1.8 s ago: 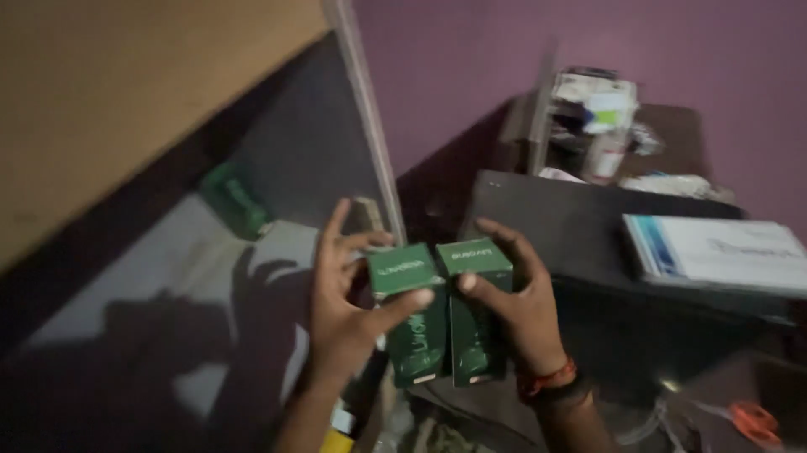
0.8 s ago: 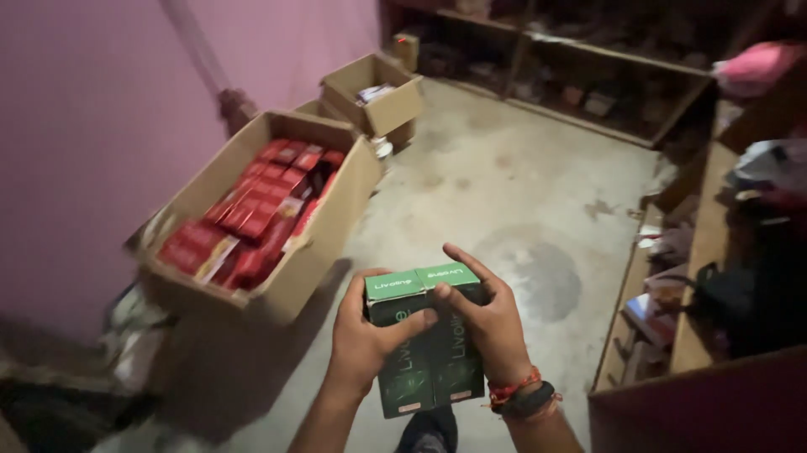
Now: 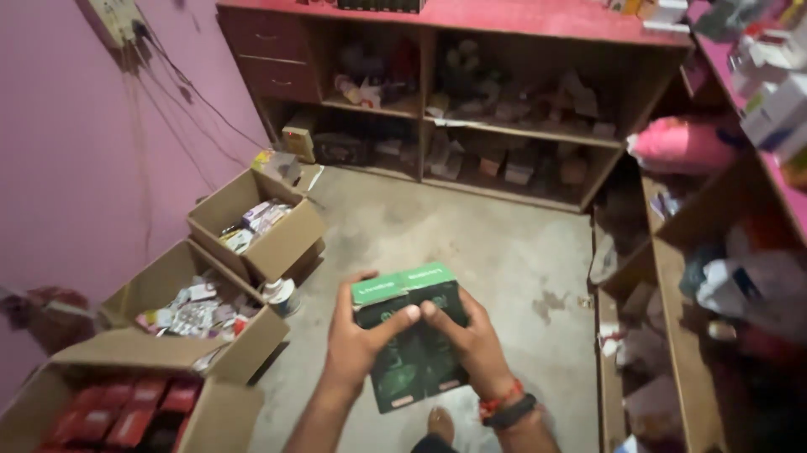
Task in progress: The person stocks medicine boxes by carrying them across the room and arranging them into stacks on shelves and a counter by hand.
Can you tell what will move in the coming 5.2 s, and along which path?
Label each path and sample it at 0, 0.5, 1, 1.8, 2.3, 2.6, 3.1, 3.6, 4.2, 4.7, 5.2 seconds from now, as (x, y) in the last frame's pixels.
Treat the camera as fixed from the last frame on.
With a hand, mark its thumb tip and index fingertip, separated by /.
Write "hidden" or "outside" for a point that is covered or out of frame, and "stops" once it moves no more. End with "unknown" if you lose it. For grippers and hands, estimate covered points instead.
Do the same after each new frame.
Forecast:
pair of green Livoline boxes: (411, 335) (382, 142) (376, 22) outside outside outside outside hidden hidden hidden hidden
left hand: (412, 312)/(378, 271) (372, 138)/(345, 127) (370, 11)/(361, 3) outside outside outside outside (491, 29)/(494, 31) (606, 202)/(609, 211) outside outside
right hand: (426, 304)/(419, 290) (388, 124)/(387, 121) (386, 11)/(387, 17) outside outside outside outside (518, 50)/(519, 58) (569, 254)/(571, 262) outside unknown

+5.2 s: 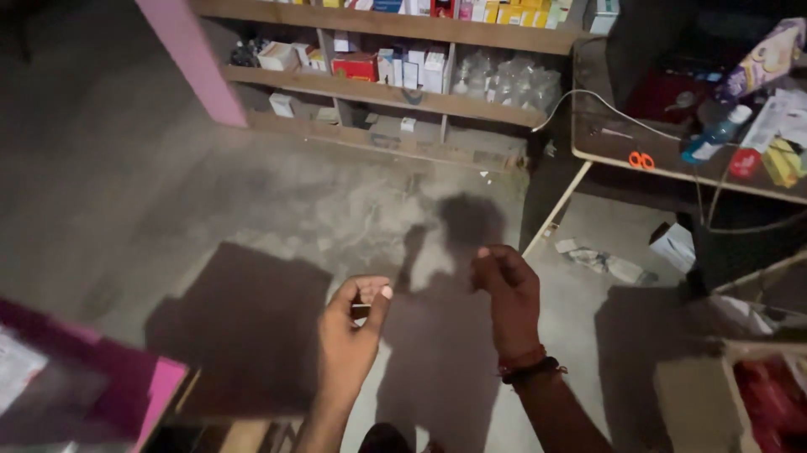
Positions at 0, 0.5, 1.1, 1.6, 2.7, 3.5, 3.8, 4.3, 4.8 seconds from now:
single green Livoline box: hidden outside outside outside outside outside (651, 69) (628, 280) outside
left hand: (384, 290)/(383, 282) (410, 92)/(411, 89) outside outside outside outside (633, 49)/(665, 64) (621, 246)/(652, 284) outside
right hand: (484, 256)/(476, 260) (492, 75)/(489, 77) outside outside outside outside (678, 35)/(719, 53) (633, 251)/(643, 298) outside

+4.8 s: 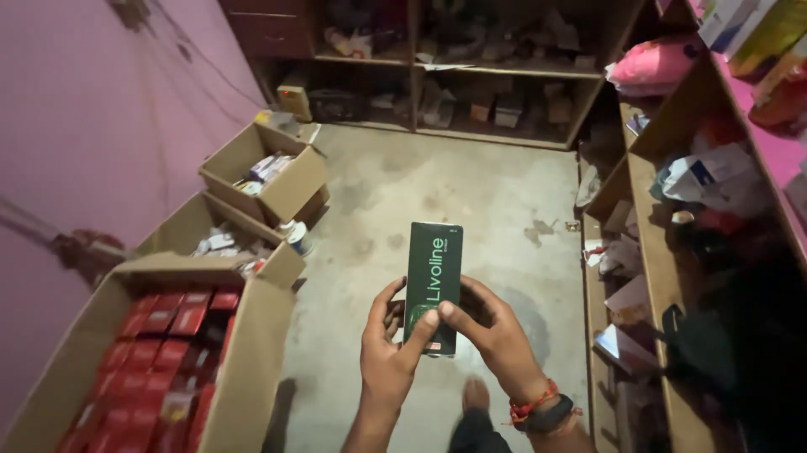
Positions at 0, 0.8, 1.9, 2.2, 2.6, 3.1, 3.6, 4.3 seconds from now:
single green Livoline box: (434, 288) (427, 42) outside outside outside hidden hidden hidden
left hand: (432, 314)/(407, 279) (414, 78)/(406, 76) outside outside outside outside (495, 20)/(502, 25) (597, 169)/(605, 181)
right hand: (446, 305)/(439, 281) (434, 41)/(429, 44) outside outside outside outside (500, 34)/(505, 45) (534, 185)/(545, 199)

